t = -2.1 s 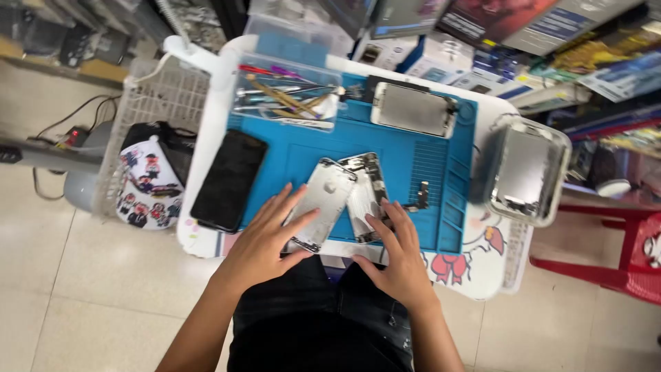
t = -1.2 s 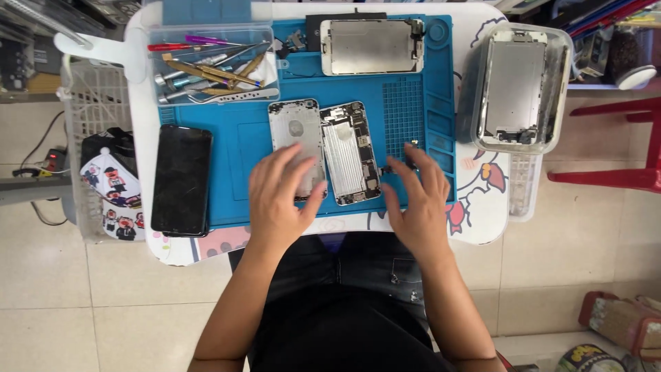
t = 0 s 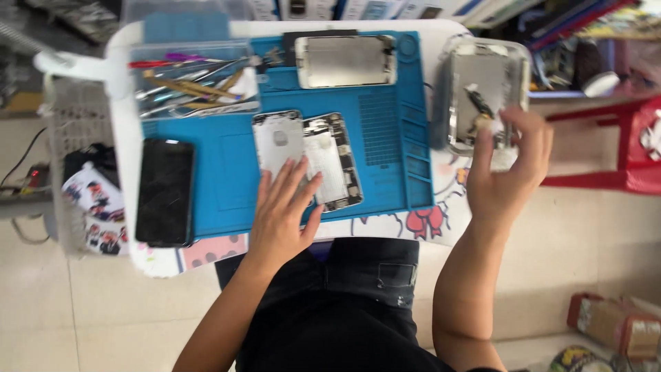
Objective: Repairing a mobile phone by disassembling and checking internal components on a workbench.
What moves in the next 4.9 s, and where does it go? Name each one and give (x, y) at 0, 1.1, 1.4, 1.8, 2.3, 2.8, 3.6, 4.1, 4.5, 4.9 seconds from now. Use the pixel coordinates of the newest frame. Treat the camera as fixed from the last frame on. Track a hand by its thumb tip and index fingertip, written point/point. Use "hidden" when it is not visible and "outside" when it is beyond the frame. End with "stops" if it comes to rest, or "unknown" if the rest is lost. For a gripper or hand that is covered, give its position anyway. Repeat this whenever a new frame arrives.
open phone chassis with logic board: (332, 162) (334, 167) (335, 165) (336, 155) (336, 155) (336, 155) (334, 144) stops
gold precision screwdriver: hidden (223, 110) (217, 108) (314, 174) (405, 176) (405, 158) stops
left hand: (321, 206)/(319, 174) (202, 109)/(197, 104) (199, 108)/(185, 107) (296, 182)/(289, 176) (340, 213)/(333, 185) (356, 204)/(348, 164) (367, 191)/(353, 165) (367, 191)/(353, 165) (366, 190)/(353, 165) (366, 192)/(347, 175)
right hand: (485, 128)/(498, 120) (321, 200)/(316, 187) (323, 200)/(318, 185) (349, 203)/(347, 172) (404, 171)/(390, 174) (391, 155)/(390, 154) stops

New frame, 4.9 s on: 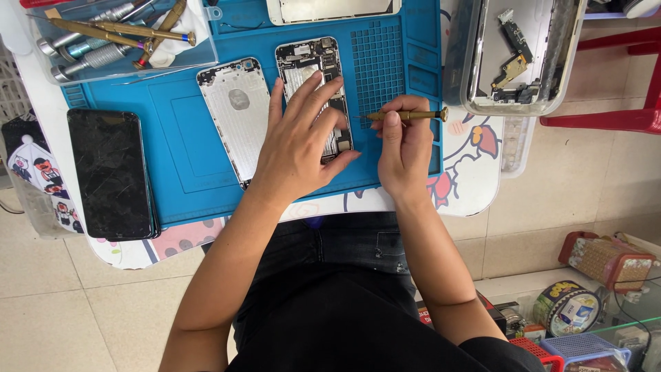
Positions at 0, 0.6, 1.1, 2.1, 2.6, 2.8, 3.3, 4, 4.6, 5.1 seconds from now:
gold precision screwdriver: (405, 115) (405, 116) (404, 116) (390, 121) (364, 118) (351, 124) hidden hidden hidden (383, 108)
left hand: (357, 159)/(334, 140) (353, 150)/(344, 130) (349, 141)/(340, 125) (344, 139)/(336, 126) stops
right hand: (391, 112)/(389, 108) (391, 113)/(388, 108) (390, 114)/(388, 109) (369, 117)/(372, 118) (351, 124)/(363, 106) (351, 128)/(361, 128) (344, 118)/(356, 108) (345, 119)/(350, 93) (360, 117)/(366, 97) (372, 117)/(381, 112)

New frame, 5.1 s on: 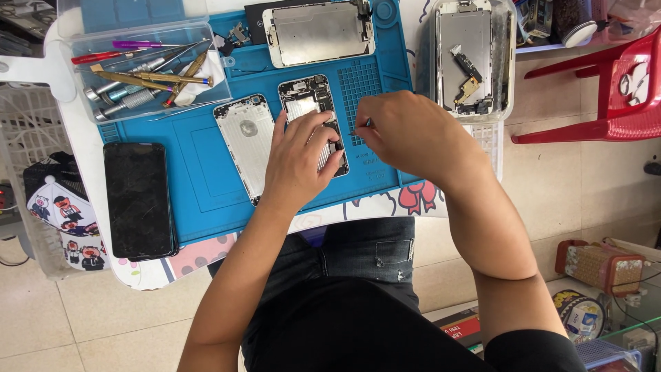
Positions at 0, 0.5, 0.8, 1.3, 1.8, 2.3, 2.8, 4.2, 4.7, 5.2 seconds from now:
gold precision screwdriver: (368, 124) (376, 131) (388, 130) (380, 136) (382, 135) (377, 139) (343, 139) (374, 120) (380, 133) (383, 134)
right hand: (360, 132)/(366, 127) (368, 131)/(369, 127) (389, 123)/(388, 125) (379, 130)/(378, 132) (380, 128)/(379, 131) (372, 132)/(377, 135) (344, 141)/(354, 142) (363, 124)/(368, 117) (373, 128)/(376, 125) (386, 132)/(385, 128)

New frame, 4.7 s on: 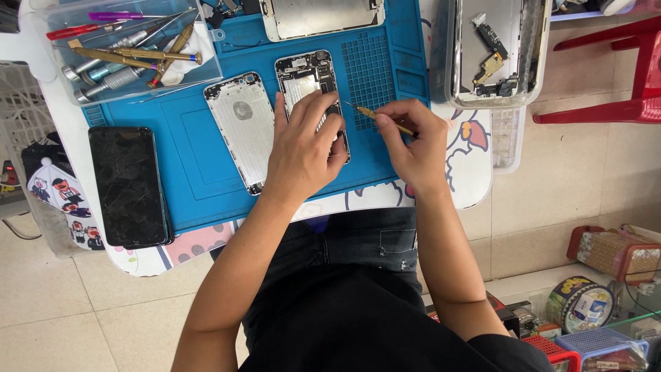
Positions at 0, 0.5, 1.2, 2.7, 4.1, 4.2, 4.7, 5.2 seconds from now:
gold precision screwdriver: (387, 121) (391, 122) (368, 130) (336, 140) (351, 131) (352, 131) (360, 132) (387, 132)
left hand: (338, 141)/(338, 130) (336, 152)/(332, 123) (336, 156)/(334, 122) (336, 153)/(332, 123) (336, 155)/(332, 128) stops
right hand: (380, 115)/(383, 112) (395, 120)/(394, 115) (360, 127)/(363, 127) (336, 146)/(332, 132) (338, 143)/(349, 141) (346, 139)/(354, 132) (353, 130)/(358, 128) (377, 130)/(376, 129)

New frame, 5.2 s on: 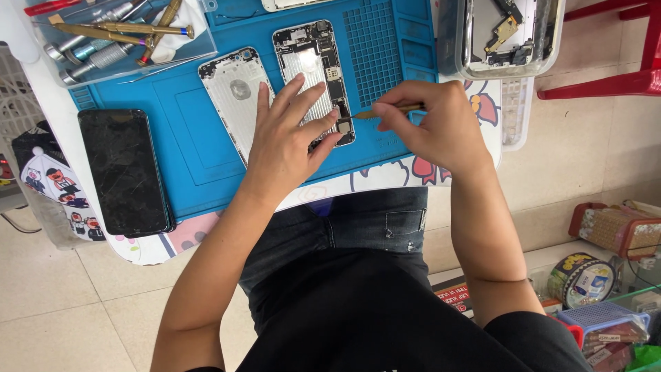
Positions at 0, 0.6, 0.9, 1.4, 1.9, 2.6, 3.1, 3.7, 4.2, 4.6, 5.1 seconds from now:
gold precision screwdriver: (390, 111) (385, 122) (385, 122) (384, 127) (383, 121) (382, 126) (383, 130) (353, 159) (347, 160) (376, 141) (394, 97)
left hand: (340, 140)/(336, 124) (338, 140)/(334, 123) (338, 140)/(335, 121) (337, 141)/(333, 123) (338, 140)/(332, 124) (336, 142)/(329, 123) (329, 140)/(324, 136) (223, 146)/(214, 144) (222, 148)/(213, 145) (260, 151)/(252, 133) (332, 131)/(339, 97)
right hand: (380, 108)/(379, 108) (375, 119)/(376, 114) (374, 119)/(376, 117) (372, 125)/(375, 124) (371, 117)/(372, 113) (375, 122)/(374, 121) (375, 125)/(373, 123) (346, 156)/(345, 151) (337, 157)/(336, 153) (369, 140)/(375, 135) (393, 94)/(385, 98)

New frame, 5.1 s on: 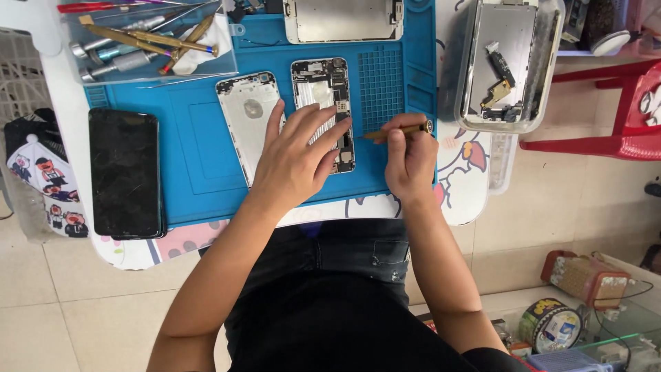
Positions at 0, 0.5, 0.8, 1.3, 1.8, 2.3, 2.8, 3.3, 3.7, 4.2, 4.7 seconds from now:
left hand: (336, 154)/(347, 124) (334, 153)/(345, 131) (333, 152)/(345, 130) (334, 151)/(343, 131) (337, 151)/(338, 139) (337, 150)/(339, 138) (335, 150)/(336, 138) (326, 167)/(342, 165) (324, 167)/(343, 166) (325, 172)/(344, 167) (322, 172)/(339, 169)

